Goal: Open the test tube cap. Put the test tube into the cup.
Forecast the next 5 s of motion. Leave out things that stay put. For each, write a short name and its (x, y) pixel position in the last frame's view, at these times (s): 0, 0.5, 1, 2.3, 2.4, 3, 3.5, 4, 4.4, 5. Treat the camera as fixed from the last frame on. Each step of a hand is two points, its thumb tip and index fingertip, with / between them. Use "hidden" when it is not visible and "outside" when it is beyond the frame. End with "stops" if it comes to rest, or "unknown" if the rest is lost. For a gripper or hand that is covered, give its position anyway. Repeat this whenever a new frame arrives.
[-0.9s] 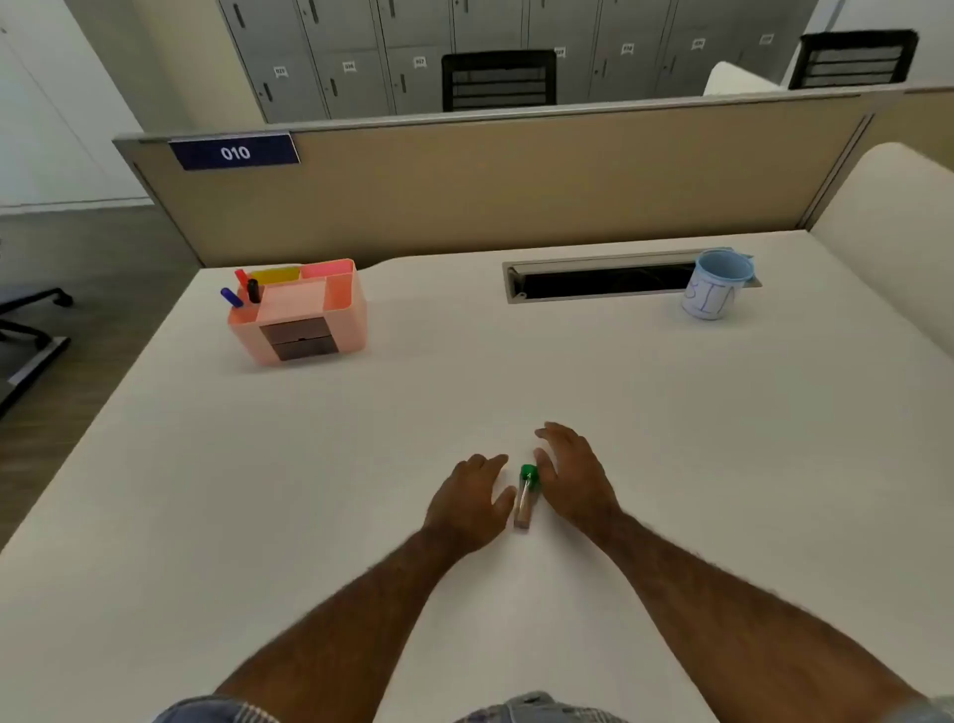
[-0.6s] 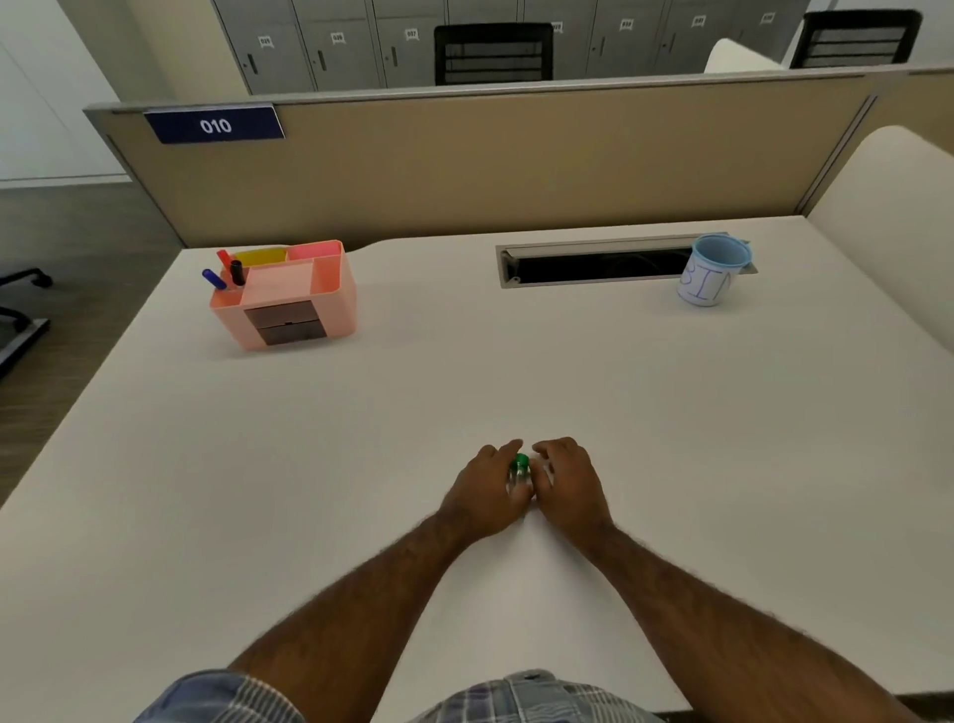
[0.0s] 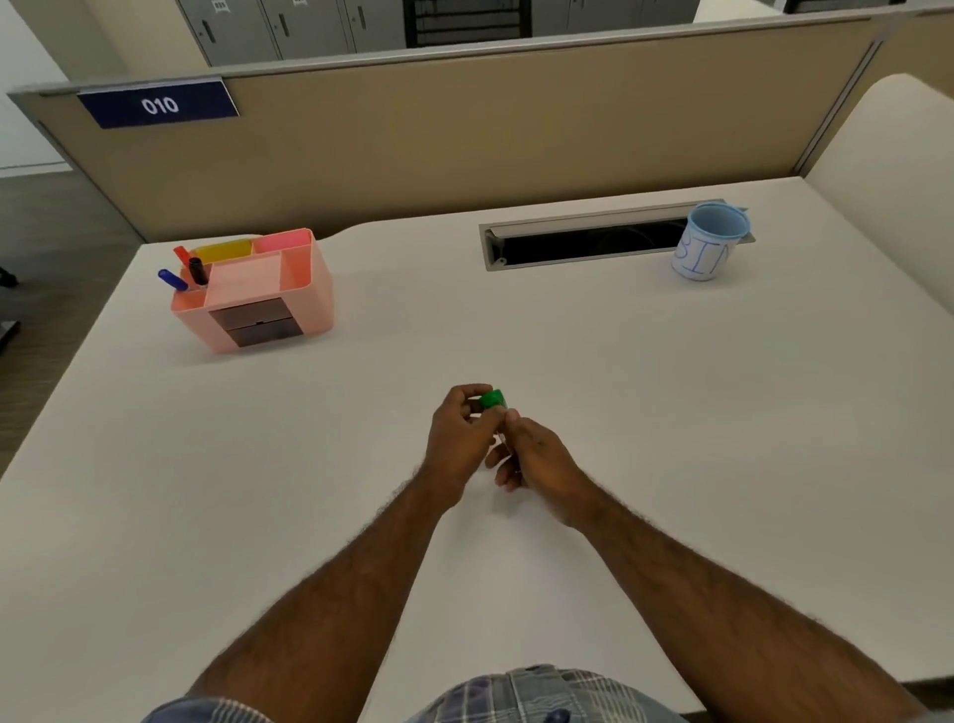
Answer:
clear test tube: (498, 432) (490, 392) (495, 381) (594, 292) (608, 272) (742, 212) (738, 202) (729, 204) (739, 184) (578, 269)
green test tube cap: (492, 400) (486, 376) (483, 362) (491, 346) (477, 357) (470, 362) (472, 357) stops
left hand: (499, 408)/(490, 390) (478, 366)/(477, 367) (487, 361)/(483, 356) (481, 336)/(486, 337) (471, 343)/(476, 343) (463, 351)/(471, 349) (466, 351)/(473, 349) (464, 351)/(471, 347) (466, 352)/(472, 348) (470, 345)/(478, 344)
right hand: (509, 410)/(486, 435) (485, 385)/(473, 408) (492, 380)/(486, 408) (594, 300)/(596, 284) (608, 276)/(611, 266) (739, 212)/(744, 220) (733, 207)/(752, 184) (722, 215)/(734, 199) (739, 186)/(750, 198) (581, 268)/(558, 272)

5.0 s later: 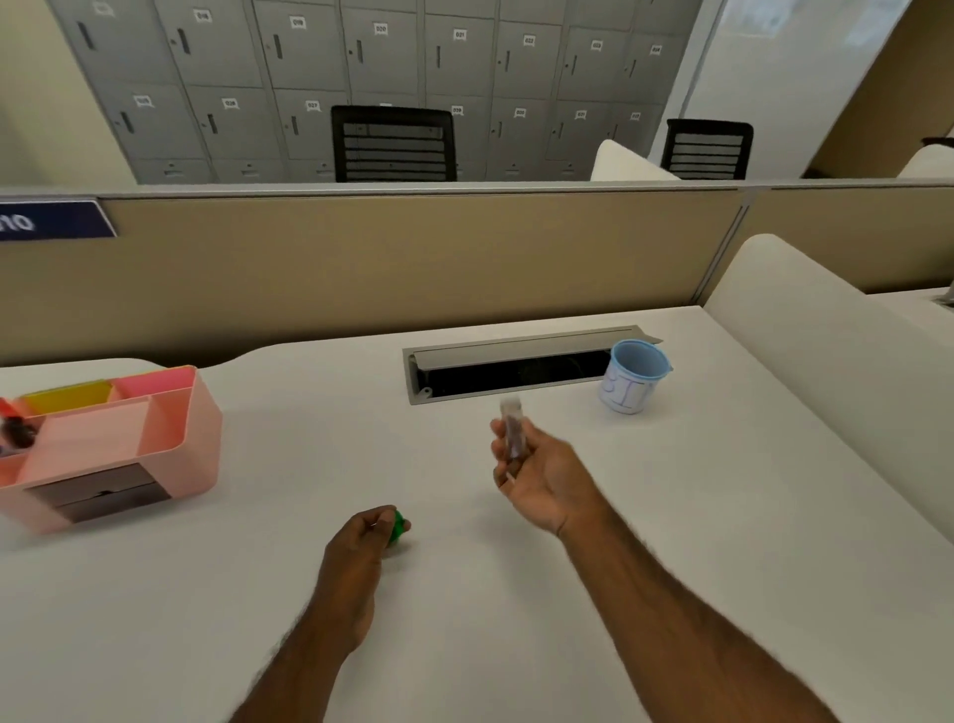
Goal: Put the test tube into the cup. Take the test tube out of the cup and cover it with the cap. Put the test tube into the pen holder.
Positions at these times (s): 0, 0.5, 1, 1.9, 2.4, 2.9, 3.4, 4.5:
clear test tube: (513, 429) (415, 559) (411, 559) (402, 542) (400, 528) (385, 531) (261, 481) (88, 434)
green test tube cap: (396, 526) (396, 515) (398, 522) (389, 506) (393, 492) (380, 501) (254, 445) (127, 421)
left hand: (391, 515)/(401, 512) (389, 511)/(396, 498) (388, 525)/(399, 504) (374, 512)/(401, 494) (386, 476)/(393, 490) (367, 492)/(386, 500) (145, 481)/(154, 481) (79, 514)/(40, 478)
right hand: (516, 424)/(491, 427) (419, 554)/(397, 556) (412, 542)/(391, 547) (395, 544)/(380, 538) (406, 505)/(372, 520) (392, 507)/(359, 526) (238, 465)/(259, 451) (111, 436)/(115, 420)

